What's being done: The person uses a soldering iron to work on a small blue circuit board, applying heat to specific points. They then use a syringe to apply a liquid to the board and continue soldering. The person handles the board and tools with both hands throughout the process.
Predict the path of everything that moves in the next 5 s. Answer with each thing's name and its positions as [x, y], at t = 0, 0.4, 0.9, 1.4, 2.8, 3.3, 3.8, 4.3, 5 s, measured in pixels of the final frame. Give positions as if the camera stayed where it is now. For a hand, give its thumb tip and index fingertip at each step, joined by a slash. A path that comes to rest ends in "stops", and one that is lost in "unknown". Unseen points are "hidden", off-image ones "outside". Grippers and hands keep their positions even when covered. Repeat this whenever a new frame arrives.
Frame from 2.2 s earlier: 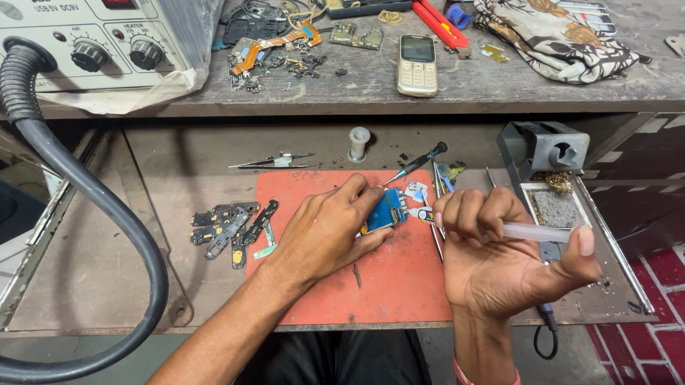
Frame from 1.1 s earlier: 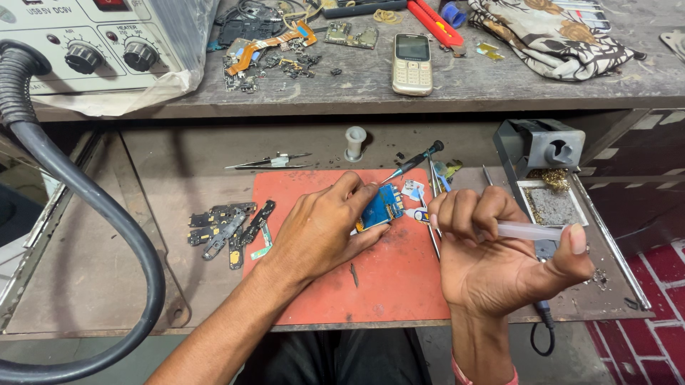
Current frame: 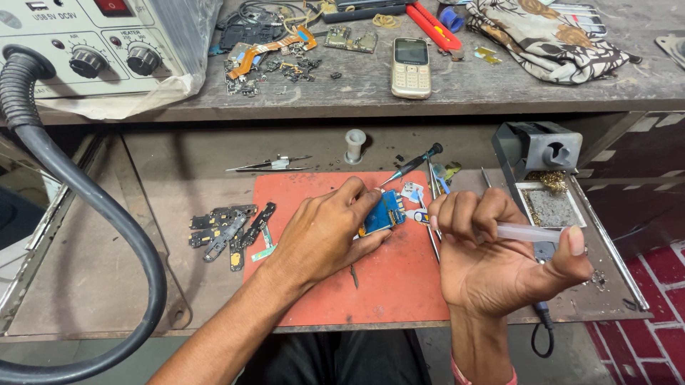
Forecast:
small blue circuit board: [382, 214] [381, 212] [380, 210] [381, 212] [349, 179] [349, 177] [348, 168] [351, 170] [368, 185]
plastic flux syringe: [500, 230] [501, 231] [500, 233] [502, 232] [424, 262] [371, 271] [372, 265] [435, 247] [448, 239]
left hand: [385, 239]/[377, 195] [385, 238]/[377, 194] [384, 236]/[375, 190] [385, 237]/[376, 191] [359, 198]/[343, 156] [358, 195]/[345, 155] [360, 187]/[338, 148] [362, 187]/[342, 150] [376, 205]/[363, 164]
right hand: [588, 242]/[498, 240] [583, 240]/[497, 240] [595, 239]/[498, 245] [585, 242]/[499, 241] [378, 295]/[410, 265] [370, 277]/[359, 279] [365, 279]/[359, 271] [437, 246]/[410, 238] [465, 244]/[425, 231]

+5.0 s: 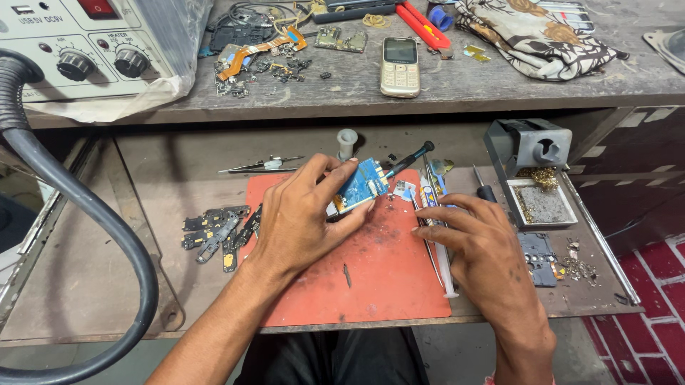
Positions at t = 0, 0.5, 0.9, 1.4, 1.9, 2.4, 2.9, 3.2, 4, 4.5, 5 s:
small blue circuit board: [360, 185] [365, 193] [368, 195] [367, 195] [367, 196] [368, 196] [367, 196] [367, 197] [324, 165] [350, 182] [359, 169]
blue and black soldering iron: [486, 195] [486, 195] [506, 239] [505, 239] [511, 236] [526, 238] [579, 220] [582, 221] [521, 185] [499, 179] [503, 183]
left hand: [367, 205]/[354, 164] [372, 216]/[363, 171] [373, 218]/[366, 172] [374, 216]/[362, 170] [373, 217]/[363, 172] [373, 218]/[364, 172] [373, 220]/[364, 173] [373, 220]/[365, 174] [335, 179]/[311, 144] [356, 201]/[344, 159] [361, 186]/[352, 153]
right hand: [458, 242]/[418, 230] [496, 243]/[514, 220] [501, 263]/[521, 252] [507, 251]/[521, 252] [509, 251]/[523, 246] [520, 247]/[537, 237] [604, 212]/[608, 213] [598, 222]/[620, 225] [527, 172]/[522, 181] [497, 171]/[490, 170] [505, 175]/[490, 175]

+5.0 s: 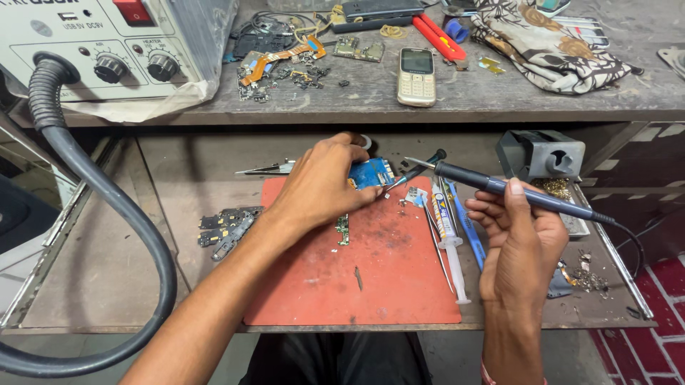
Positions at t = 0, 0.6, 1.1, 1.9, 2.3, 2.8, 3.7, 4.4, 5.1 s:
small blue circuit board: [370, 174] [359, 179] [359, 180] [374, 196] [375, 198] [376, 199] [370, 194] [357, 183] [356, 177]
blue and black soldering iron: [514, 191] [514, 202] [512, 203] [516, 207] stops
small white plastic spool: [365, 143] [356, 145] [355, 146] [383, 161] [385, 163] [386, 164] [378, 159] [354, 151] [355, 151]
left hand: [373, 190]/[364, 158] [364, 200]/[358, 157] [364, 201]/[362, 157] [372, 221]/[377, 172] [375, 223]/[378, 175] [375, 225]/[380, 178] [371, 217]/[373, 169] [360, 203]/[355, 157] [358, 198]/[357, 152]
right hand: [515, 184]/[501, 183] [512, 197]/[507, 188] [500, 189]/[510, 190] [503, 193]/[517, 198] [502, 193]/[516, 199] [500, 195]/[515, 201] [500, 196]/[519, 200] [501, 196]/[522, 199] [500, 197]/[513, 196]

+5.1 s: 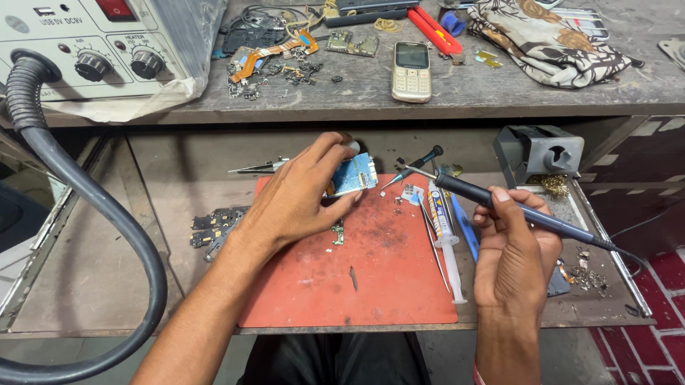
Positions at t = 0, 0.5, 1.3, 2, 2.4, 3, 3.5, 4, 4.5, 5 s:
small blue circuit board: [352, 175] [350, 175] [357, 182] [362, 186] [365, 187] stops
blue and black soldering iron: [514, 209] [512, 209] [516, 199] [514, 207] [509, 221] [508, 227] [506, 230] [503, 229] [499, 230] [497, 231]
left hand: [354, 197]/[353, 149] [351, 198]/[349, 154] [358, 206]/[353, 159] [364, 210]/[361, 163] [366, 211]/[363, 164] [372, 209]/[365, 162] stops
right hand: [498, 194]/[512, 193] [497, 199]/[508, 189] [537, 189]/[514, 183] [524, 195]/[510, 193] [498, 215]/[496, 202] [499, 218]/[492, 205] [490, 220]/[490, 208] [482, 222]/[486, 212] [476, 226]/[483, 213] [475, 226]/[483, 211]

